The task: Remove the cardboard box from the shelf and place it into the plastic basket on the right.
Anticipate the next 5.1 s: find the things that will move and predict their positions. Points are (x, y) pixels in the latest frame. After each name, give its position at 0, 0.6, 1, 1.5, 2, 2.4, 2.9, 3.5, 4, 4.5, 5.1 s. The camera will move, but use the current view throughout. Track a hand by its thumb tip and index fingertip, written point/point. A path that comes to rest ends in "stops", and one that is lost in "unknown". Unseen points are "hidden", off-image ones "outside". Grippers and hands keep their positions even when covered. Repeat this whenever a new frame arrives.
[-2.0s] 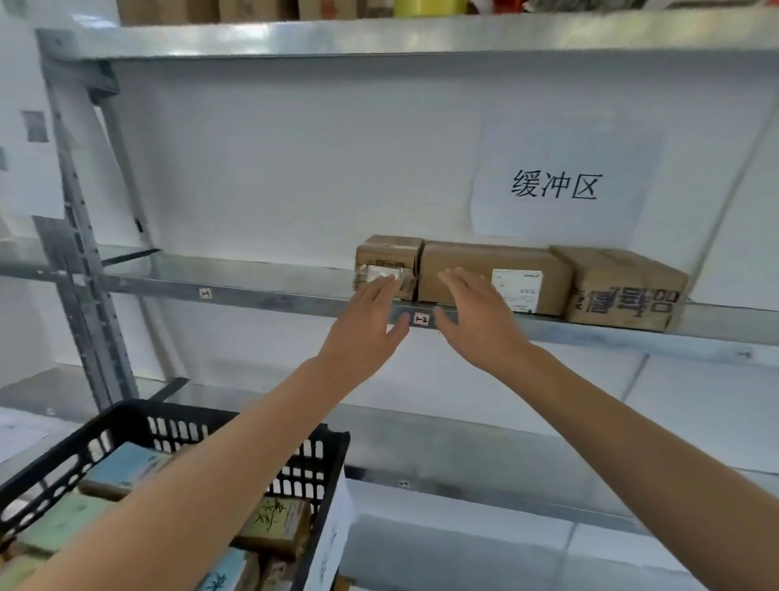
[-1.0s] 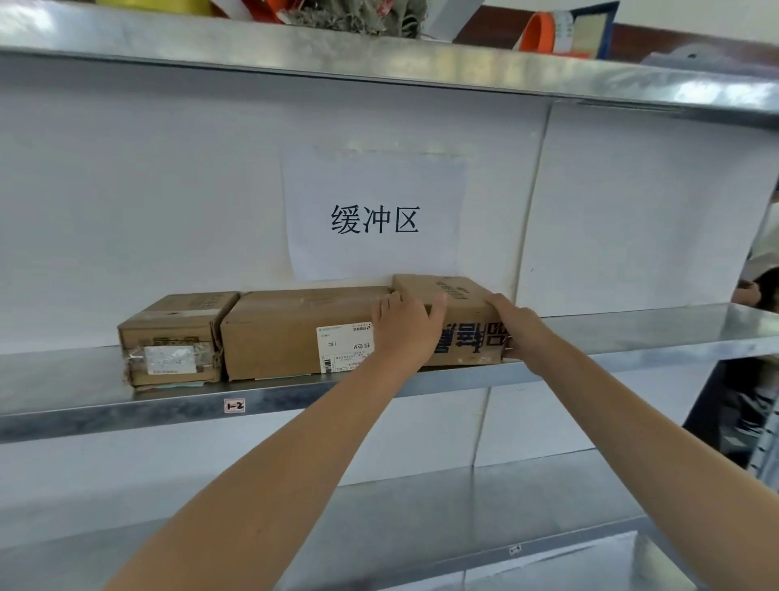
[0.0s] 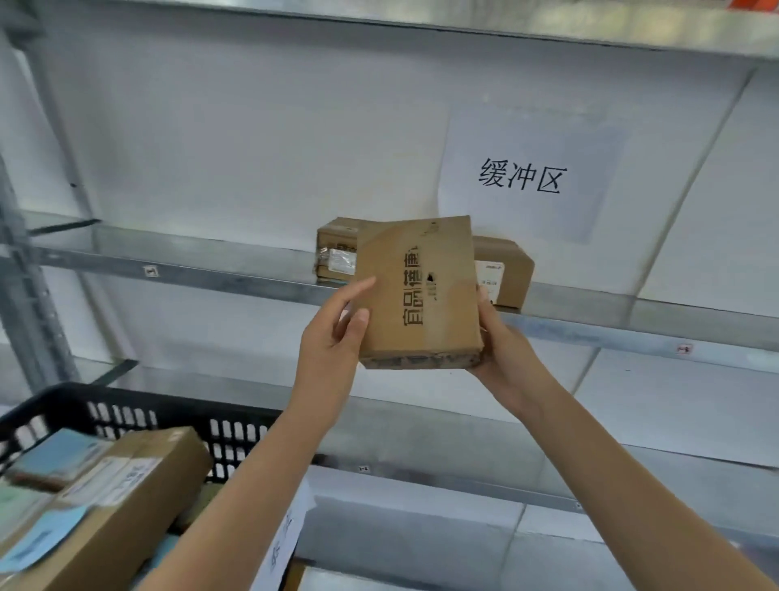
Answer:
printed cardboard box with yellow note: (417, 292) (314, 289) (286, 330) (265, 339) (158, 429) (161, 444) (167, 478) (188, 511) (193, 538) (204, 533) (204, 533)
left hand: (364, 307)/(375, 279) (261, 298)/(271, 274) (256, 337)/(281, 336) (204, 357)/(212, 332) (132, 442)/(139, 422) (36, 496)/(52, 469) (14, 497)/(23, 475) (56, 489)/(14, 476) (106, 479)/(77, 461) (185, 423)/(168, 400) (339, 309)/(329, 272)
right hand: (477, 291)/(448, 298) (342, 314)/(315, 309) (350, 311)/(313, 325) (338, 329)/(330, 311) (247, 399)/(252, 373) (227, 406)/(223, 397) (199, 441)/(171, 423) (134, 542)/(98, 570) (161, 538)/(189, 507) (203, 387)/(206, 374) (345, 299)/(348, 273)

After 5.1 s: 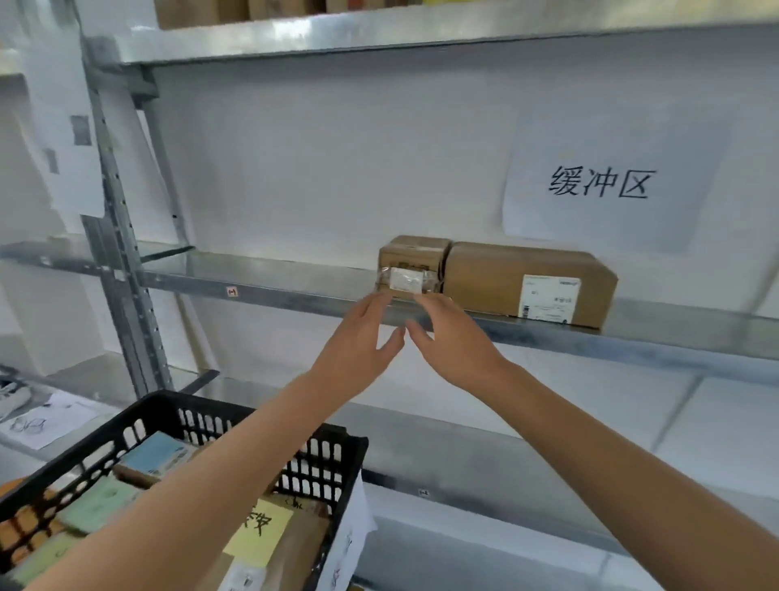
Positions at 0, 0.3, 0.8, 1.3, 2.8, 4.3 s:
long cardboard box with blue note: (528, 284) (528, 284) (528, 279) (540, 285) (474, 307) outside
left hand: (401, 329)/(391, 292) (482, 314)/(472, 274) (468, 279)/(447, 258) (460, 260)/(456, 277) (340, 334)/(357, 326) outside
right hand: (407, 319)/(410, 292) (520, 303)/(531, 280) (582, 288)/(616, 280) (626, 267)/(630, 293) (580, 363)/(574, 331) (126, 429)/(131, 423)

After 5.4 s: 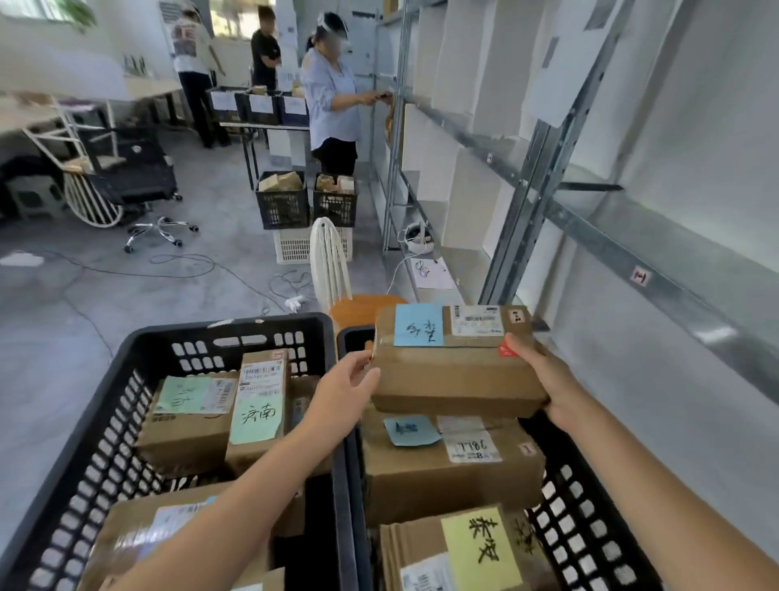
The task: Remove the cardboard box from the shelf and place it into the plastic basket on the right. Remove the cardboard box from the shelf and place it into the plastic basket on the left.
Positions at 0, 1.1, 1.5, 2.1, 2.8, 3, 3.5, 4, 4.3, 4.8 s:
long cardboard box with blue note: (456, 358) (417, 367) stops
left hand: (377, 369)/(372, 350) (487, 352)/(481, 321) outside outside outside unknown
right hand: (504, 338)/(503, 338) (539, 354)/(546, 321) outside unknown

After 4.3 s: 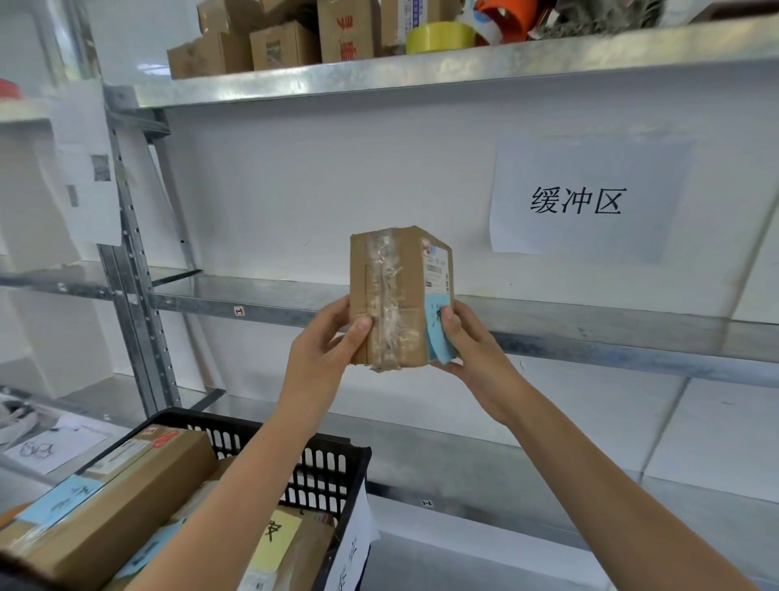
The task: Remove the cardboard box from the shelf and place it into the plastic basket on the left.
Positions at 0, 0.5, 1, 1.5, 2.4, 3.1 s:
small taped cardboard box with blue note: (400, 297) (391, 327) (351, 346) (250, 379) outside outside
left hand: (368, 320)/(364, 295) (356, 329)/(350, 322) (308, 355)/(309, 350) (177, 407)/(177, 396) outside outside
right hand: (442, 309)/(427, 298) (411, 341)/(424, 316) (364, 350)/(366, 334) (261, 380)/(260, 374) outside outside

